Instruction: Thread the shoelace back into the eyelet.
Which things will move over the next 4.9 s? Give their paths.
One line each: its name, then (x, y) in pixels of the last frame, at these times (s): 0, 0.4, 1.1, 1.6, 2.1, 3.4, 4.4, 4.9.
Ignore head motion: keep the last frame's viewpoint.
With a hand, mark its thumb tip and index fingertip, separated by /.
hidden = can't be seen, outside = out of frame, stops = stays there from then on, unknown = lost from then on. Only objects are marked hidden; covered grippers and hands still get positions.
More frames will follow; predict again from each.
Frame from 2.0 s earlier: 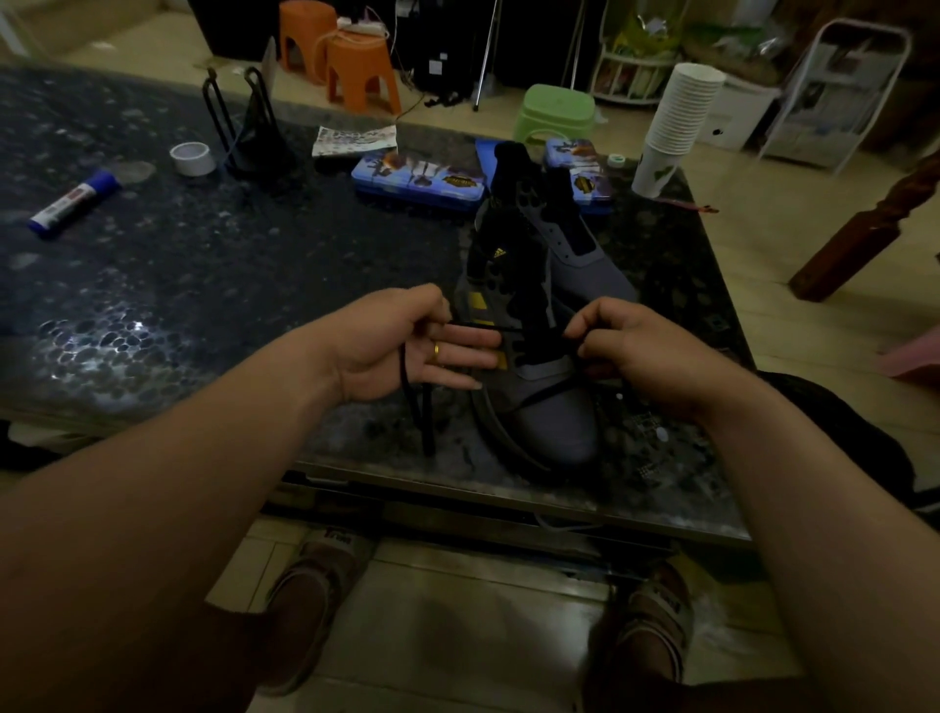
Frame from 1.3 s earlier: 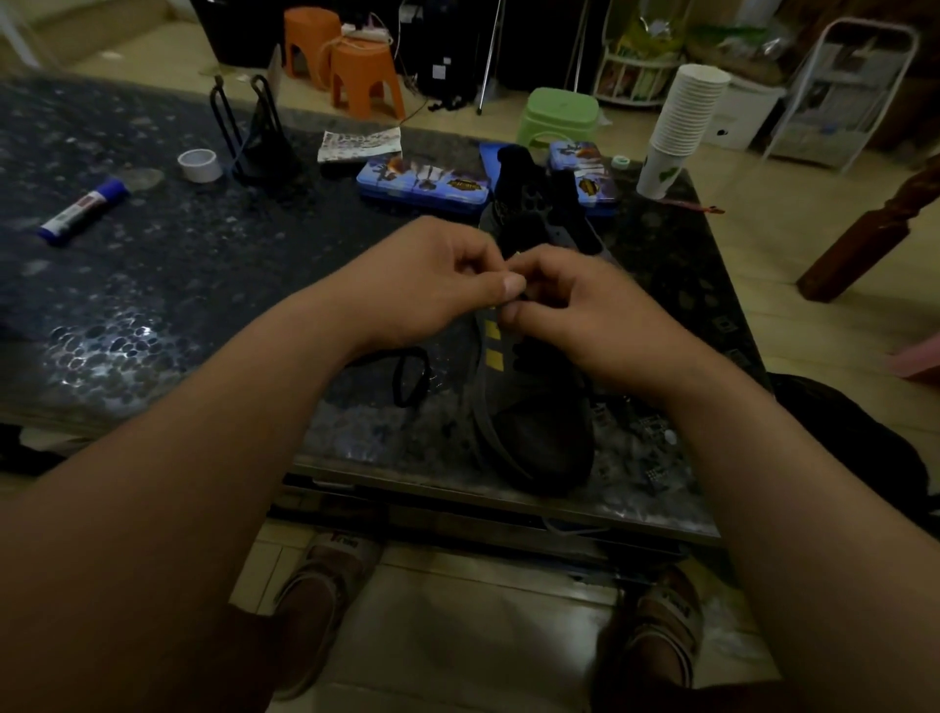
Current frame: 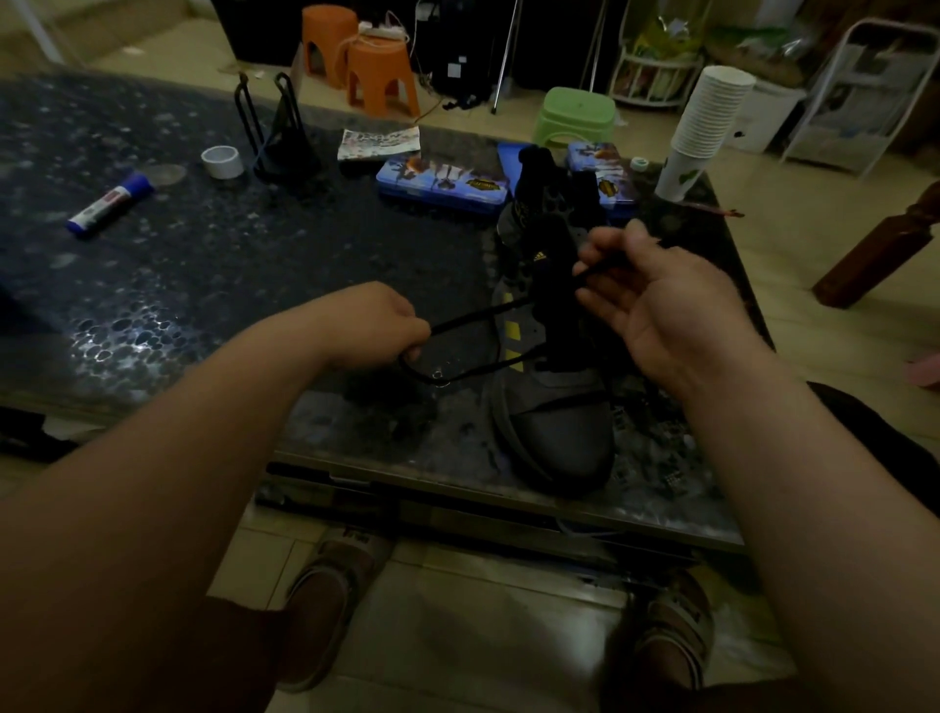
black shoelace: (499, 309) (488, 384) (484, 393) (542, 332) (541, 333) (538, 326) (493, 325) (484, 332)
left hand: (428, 328)/(423, 342) (522, 258)/(527, 276) (523, 289)/(521, 306) (515, 323)/(518, 343) (524, 329)/(514, 350) (543, 329)/(510, 320) (461, 302)/(452, 313) (431, 293)/(439, 285)
right hand: (624, 226)/(582, 240) (556, 242)/(528, 265) (573, 266)/(556, 276) (556, 331)/(547, 330) (554, 329)/(545, 328) (551, 313)/(549, 324) (575, 318)/(596, 339) (571, 317)/(577, 337)

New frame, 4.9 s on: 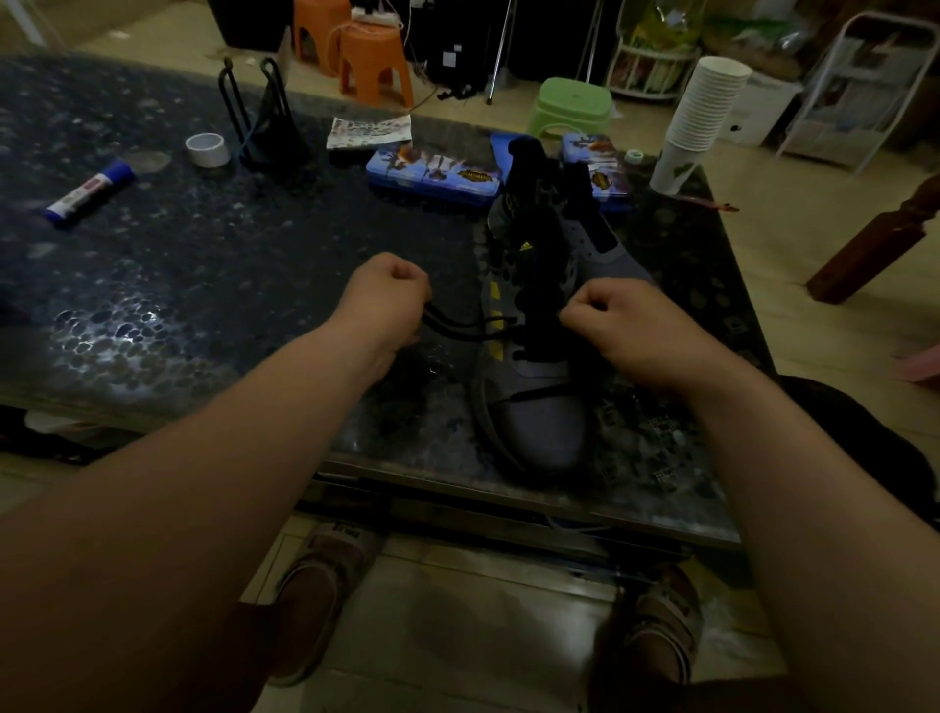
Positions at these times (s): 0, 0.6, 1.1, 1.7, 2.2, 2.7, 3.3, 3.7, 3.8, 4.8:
black shoelace: (473, 326) (545, 330) (548, 327) (549, 326) (537, 328) (545, 326) (596, 306) (525, 326) (527, 324) (530, 317)
left hand: (419, 286)/(427, 278) (531, 333)/(506, 325) (531, 326)/(503, 334) (526, 314)/(494, 327) (530, 317)/(498, 328) (530, 314)/(496, 328) (530, 316)/(498, 330) (519, 299)/(499, 332) (520, 299)/(500, 331) (509, 306)/(498, 321)
right hand: (561, 312)/(566, 332) (567, 308)/(574, 329) (566, 308)/(570, 330) (575, 285)/(578, 314) (541, 310)/(568, 341) (552, 295)/(583, 339) (620, 258)/(604, 276) (536, 319)/(577, 354) (538, 319)/(577, 353) (545, 306)/(581, 333)

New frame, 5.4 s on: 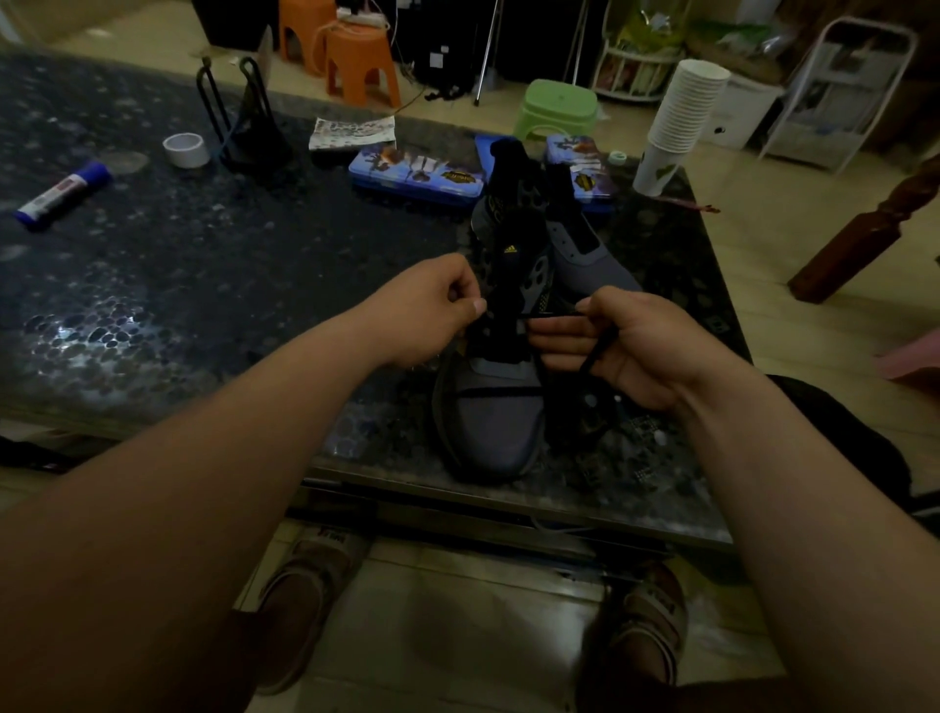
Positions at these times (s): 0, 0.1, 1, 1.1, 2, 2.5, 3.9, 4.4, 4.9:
gray sneaker with yellow stripes: (496, 359) (496, 359) (496, 359) (496, 359) (496, 359) (496, 359) (496, 359) (498, 380) (506, 363)
black shoelace: (540, 315) (541, 315) (454, 289) (447, 280) (521, 417) (601, 392) (472, 338) (529, 388) (521, 391)
left hand: (488, 302)/(476, 307) (505, 309)/(479, 312) (416, 216)/(412, 224) (388, 206)/(379, 212) (583, 289)/(569, 299) (570, 286)/(550, 306) (430, 397)/(415, 396) (527, 325)/(517, 327) (533, 326)/(528, 326)
right hand: (575, 313)/(577, 318) (577, 313)/(575, 319) (595, 257)/(605, 278) (617, 237)/(619, 251) (574, 282)/(572, 280) (553, 281)/(558, 290) (604, 263)/(582, 276) (572, 311)/(555, 334) (545, 327)/(553, 358)

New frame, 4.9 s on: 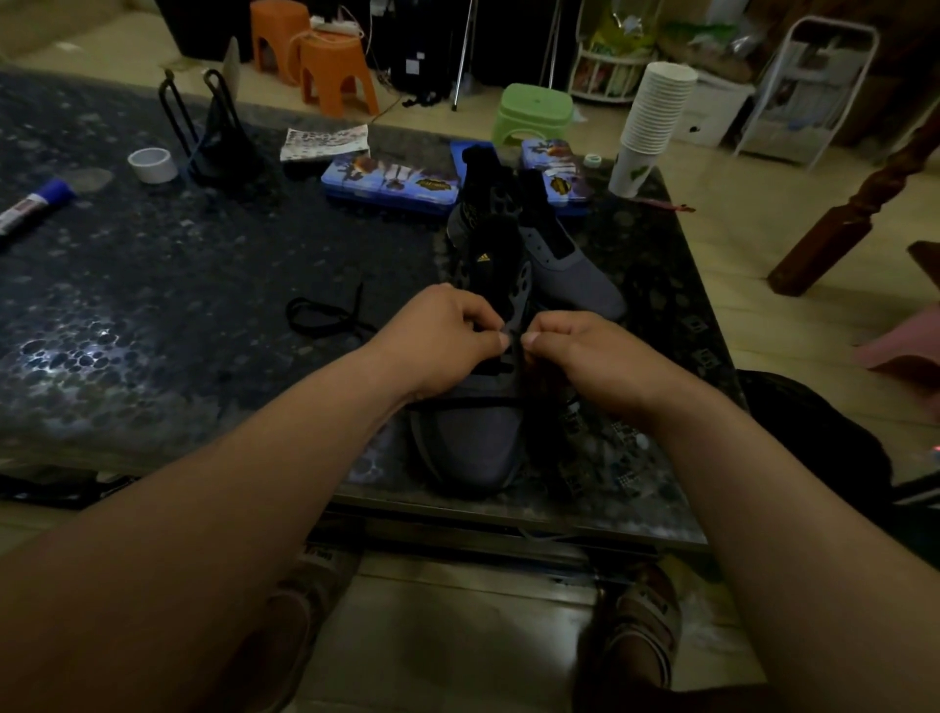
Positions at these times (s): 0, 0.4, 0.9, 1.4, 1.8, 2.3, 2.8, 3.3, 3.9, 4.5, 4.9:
black shoelace: (499, 401) (497, 400) (495, 400) (479, 398) (493, 377) (505, 340) (483, 315) (505, 341) stops
left hand: (508, 335)/(504, 335) (507, 338)/(506, 336) (505, 331)/(505, 336) (443, 289)/(459, 293) (422, 302)/(422, 296) (477, 315)/(445, 334) (395, 264)/(403, 265) (492, 341)/(476, 324) (487, 334)/(455, 348) (477, 305)/(458, 332) (504, 316)/(463, 339)
right hand: (520, 335)/(530, 366) (522, 335)/(533, 355) (514, 326)/(523, 358) (527, 343)/(525, 358) (557, 316)/(570, 330) (549, 350)/(543, 341) (534, 353)/(531, 344) (555, 330)/(554, 321) (543, 335)/(539, 323) (540, 346)/(533, 331) (540, 350)/(533, 338)

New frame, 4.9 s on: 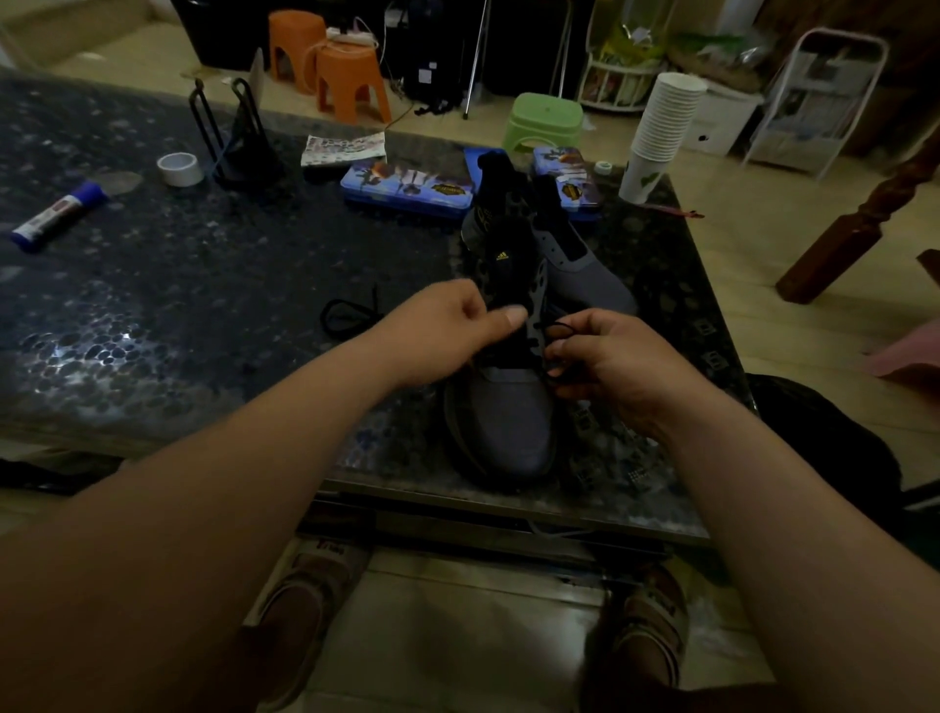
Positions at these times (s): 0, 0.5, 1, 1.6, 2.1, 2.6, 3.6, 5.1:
black shoelace: (520, 338) (497, 312) (524, 341) (509, 340) stops
left hand: (519, 313)/(479, 336) (466, 287)/(481, 286) (514, 326)/(484, 329) (477, 320)/(474, 331) (491, 316)/(474, 328) (473, 305)/(470, 320) (505, 329)/(490, 327) (509, 315)/(501, 328)
right hand: (553, 348)/(547, 336) (553, 354)/(546, 340) (553, 317)/(551, 316) (542, 327)/(542, 327) (555, 318)/(567, 311) (559, 337)/(550, 333) (541, 321)/(539, 332) (546, 329)/(550, 340)

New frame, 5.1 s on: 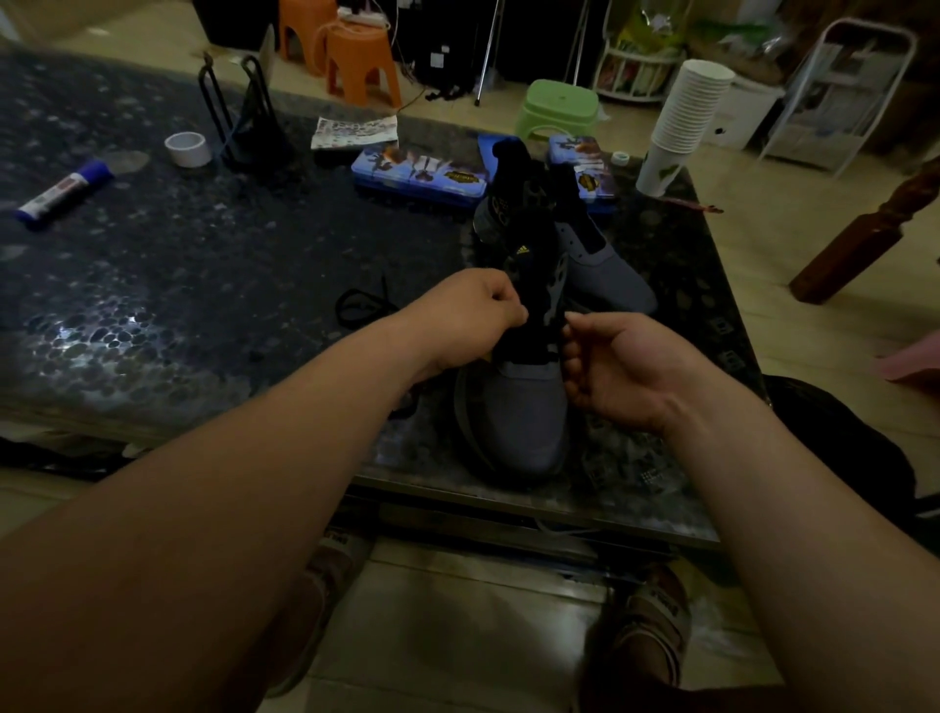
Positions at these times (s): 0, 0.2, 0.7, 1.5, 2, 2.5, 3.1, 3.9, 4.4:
black shoelace: (529, 332) (525, 329) (522, 326) (511, 331) (592, 402) (598, 433) (557, 346) (571, 320) (525, 317)
left hand: (524, 309)/(515, 322) (510, 306)/(510, 316) (500, 294)/(503, 315) (521, 229)/(490, 268) (587, 254)/(556, 333) (583, 215)/(541, 283) (554, 242)/(536, 234) (539, 243)/(539, 258) (543, 244)/(532, 264)
right hand: (561, 324)/(566, 336) (558, 318)/(562, 336) (552, 307)/(557, 332) (647, 217)/(649, 221) (608, 288)/(587, 269) (586, 268)/(572, 288) (583, 309)/(576, 317) (591, 318)/(577, 324) (553, 303)/(544, 311)

